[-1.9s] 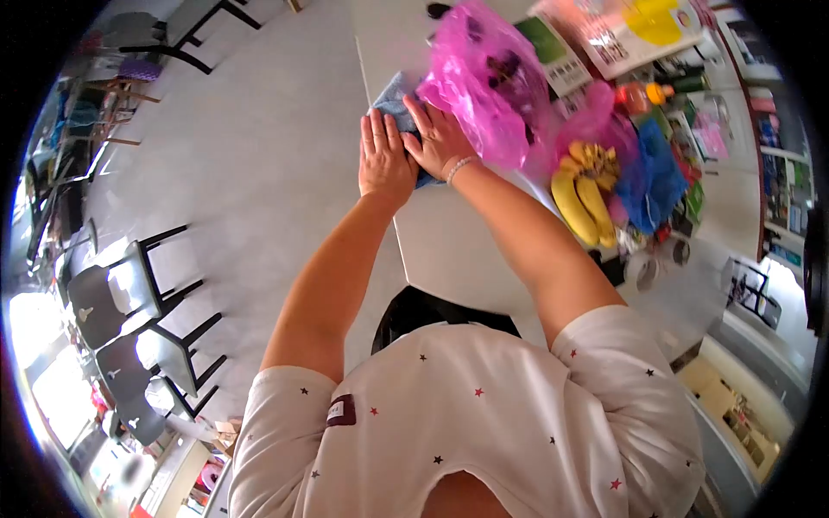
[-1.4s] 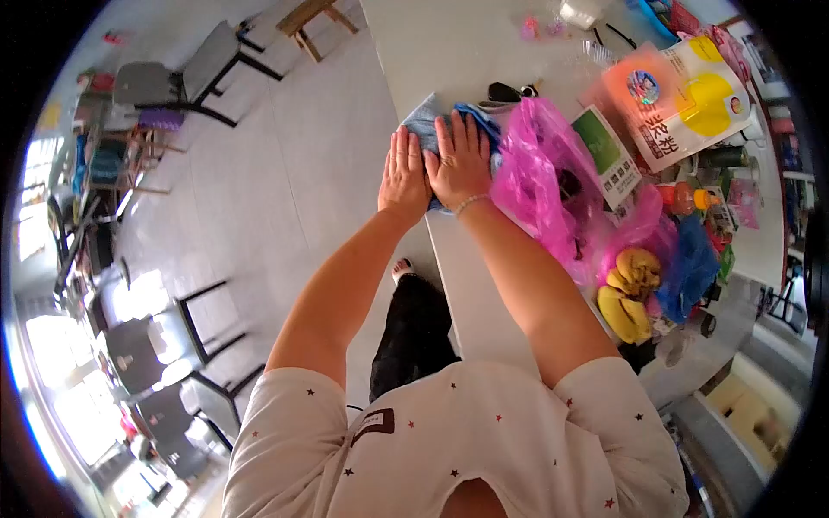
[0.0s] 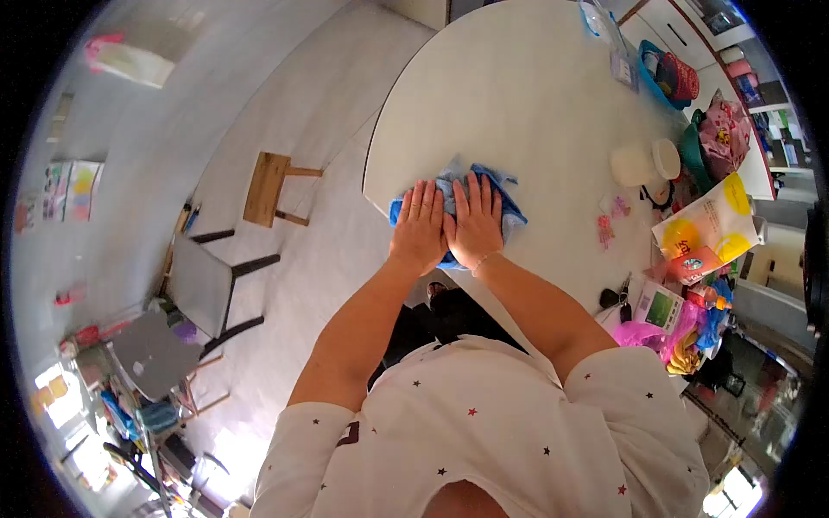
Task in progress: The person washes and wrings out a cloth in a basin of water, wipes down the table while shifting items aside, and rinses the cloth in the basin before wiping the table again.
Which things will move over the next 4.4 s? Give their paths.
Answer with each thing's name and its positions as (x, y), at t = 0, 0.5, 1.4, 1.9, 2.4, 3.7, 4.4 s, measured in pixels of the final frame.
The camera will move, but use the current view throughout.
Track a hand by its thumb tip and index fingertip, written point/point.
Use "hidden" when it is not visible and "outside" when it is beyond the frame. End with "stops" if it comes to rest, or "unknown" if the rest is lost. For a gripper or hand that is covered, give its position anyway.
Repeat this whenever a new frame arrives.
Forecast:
blue cleaning cloth: (459, 210) (474, 141) (572, 58) (554, 147) (486, 194) (615, 415) (660, 393)
left hand: (446, 221)/(436, 191) (462, 128)/(471, 106) (566, 50)/(568, 34) (545, 136)/(561, 116) (467, 190)/(497, 163) (609, 431)/(630, 418) (664, 410)/(677, 398)
right hand: (448, 214)/(459, 182) (467, 122)/(498, 111) (574, 43)/(592, 43) (551, 135)/(581, 137) (475, 185)/(516, 188) (619, 426)/(632, 423) (663, 406)/(674, 399)

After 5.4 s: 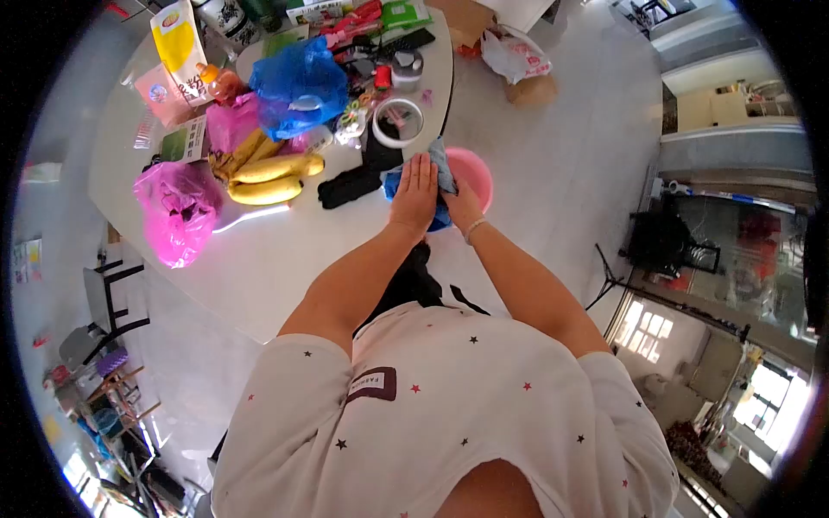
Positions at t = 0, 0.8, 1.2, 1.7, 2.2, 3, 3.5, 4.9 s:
blue cleaning cloth: (422, 185) (499, 178) (467, 175) (320, 172) stops
pink plastic basin: (462, 181) (462, 181) (462, 181) (452, 189) (485, 196) (493, 287) (323, 349) (95, 309)
left hand: (430, 187)/(431, 162) (506, 173)/(504, 155) (480, 191)/(469, 181) (430, 210)/(420, 212) (457, 227)/(448, 227) (480, 376)/(465, 376) (316, 426)/(313, 421) (87, 334)/(87, 330)
right hand: (444, 191)/(448, 171) (510, 173)/(504, 164) (488, 181)/(486, 170) (481, 170)/(483, 171) (525, 180)/(519, 180) (555, 202)/(552, 206) (360, 242)/(348, 246) (97, 276)/(98, 274)

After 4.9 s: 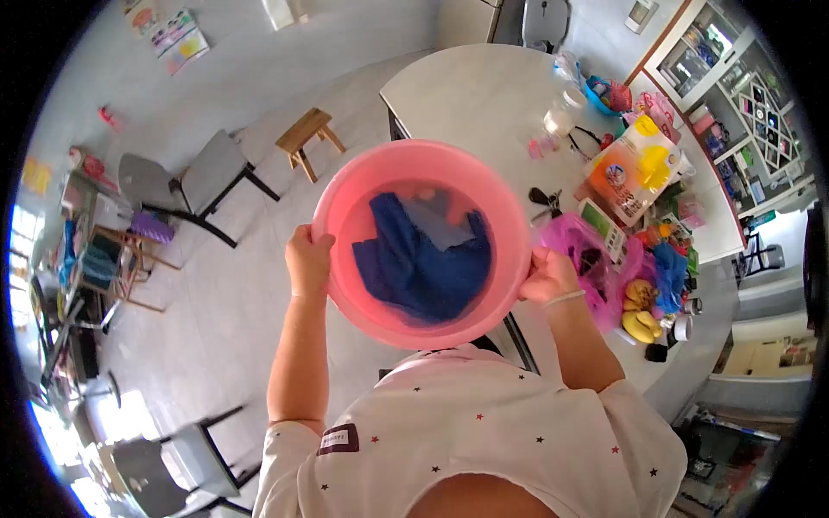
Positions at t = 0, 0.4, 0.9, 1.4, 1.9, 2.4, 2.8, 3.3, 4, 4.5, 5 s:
blue cleaning cloth: (422, 256) (422, 256) (422, 256) (479, 125) (475, 145) (474, 86) (484, 125) (511, 88) (479, 159) (473, 101) (500, 80)
pink plastic basin: (422, 245) (439, 135) (466, 109) (477, 131) stops
left hand: (328, 237)/(321, 230) (368, 124)/(361, 125) (411, 91)/(400, 95) (459, 118)/(478, 116) (473, 144)/(490, 142) (498, 91)/(498, 104) (485, 109)/(479, 121) (496, 69)/(504, 72) (437, 147)/(447, 150) (470, 75)/(477, 76) (498, 48)/(507, 49)
right hand: (527, 245)/(512, 237) (519, 156)/(513, 155) (539, 155)/(535, 150) (433, 141)/(462, 133) (448, 158)/(451, 156) (482, 59)/(487, 62) (520, 126)/(528, 130) (544, 66)/(555, 72) (446, 186)/(455, 180) (511, 126)/(521, 123) (548, 107)/(557, 100)

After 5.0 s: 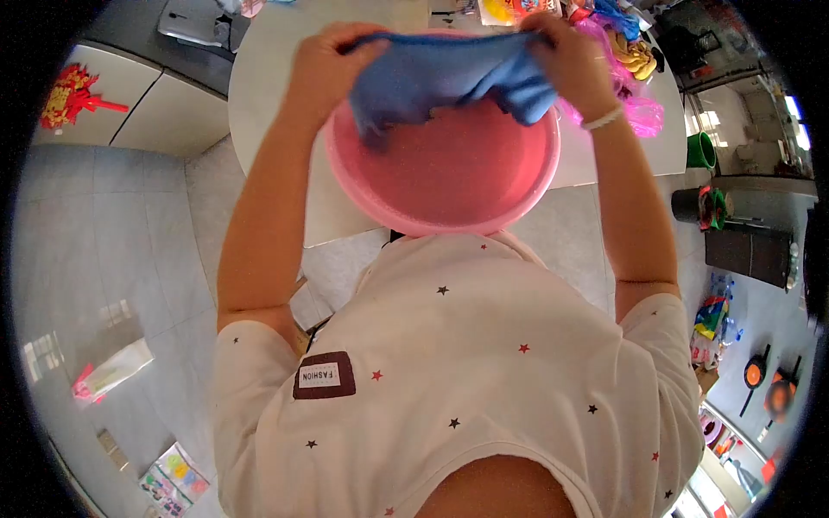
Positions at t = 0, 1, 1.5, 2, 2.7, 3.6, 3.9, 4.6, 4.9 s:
blue cleaning cloth: (449, 78) (452, 121) (473, 115) (454, 124) (461, 146) (270, 174) (204, 190) (303, 212) (289, 188)
left hand: (381, 48)/(382, 34) (473, 136)/(471, 92) (479, 127)/(474, 79) (438, 90)/(458, 104) (499, 137)/(483, 145) (245, 214)/(231, 178) (140, 212)/(144, 204) (319, 247)/(310, 214) (296, 216)/(288, 182)
right hand: (536, 46)/(527, 25) (480, 78)/(472, 71) (498, 106)/(473, 115) (471, 110)/(472, 91) (427, 182)/(416, 176) (309, 176)/(268, 116) (249, 125)/(241, 99) (315, 232)/(338, 200) (299, 179)/(328, 152)

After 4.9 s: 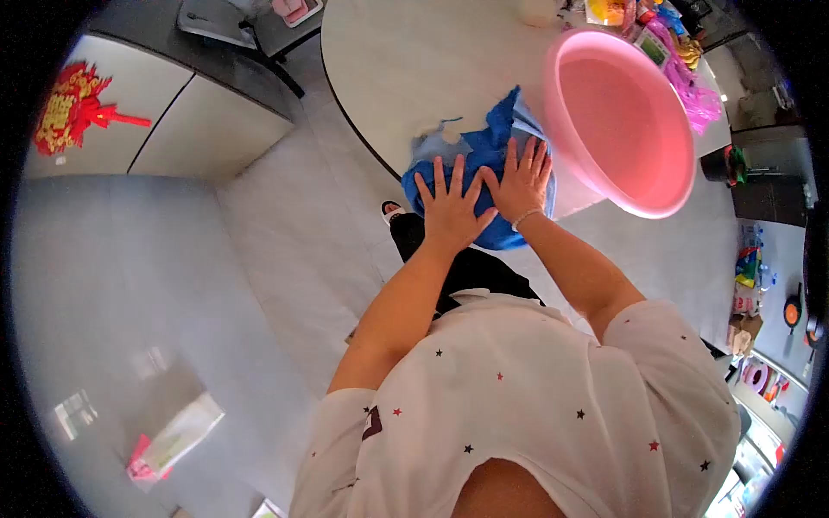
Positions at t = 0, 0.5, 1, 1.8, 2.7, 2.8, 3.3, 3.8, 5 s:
blue cleaning cloth: (477, 179) (454, 120) (383, 25) (490, 90) (458, 48) (447, 34) (406, 19) outside (478, 117)
left hand: (495, 210)/(483, 171) (460, 144)/(454, 111) (374, 42)/(371, 20) (486, 112)/(518, 101) outside outside outside outside outside
right hand: (486, 168)/(517, 139) (460, 107)/(488, 88) (372, 17)/(385, 5) (517, 111)/(550, 129) (469, 29)/(490, 15) (437, 19)/(451, 2) (392, 19)/outside outside (491, 113)/(513, 95)

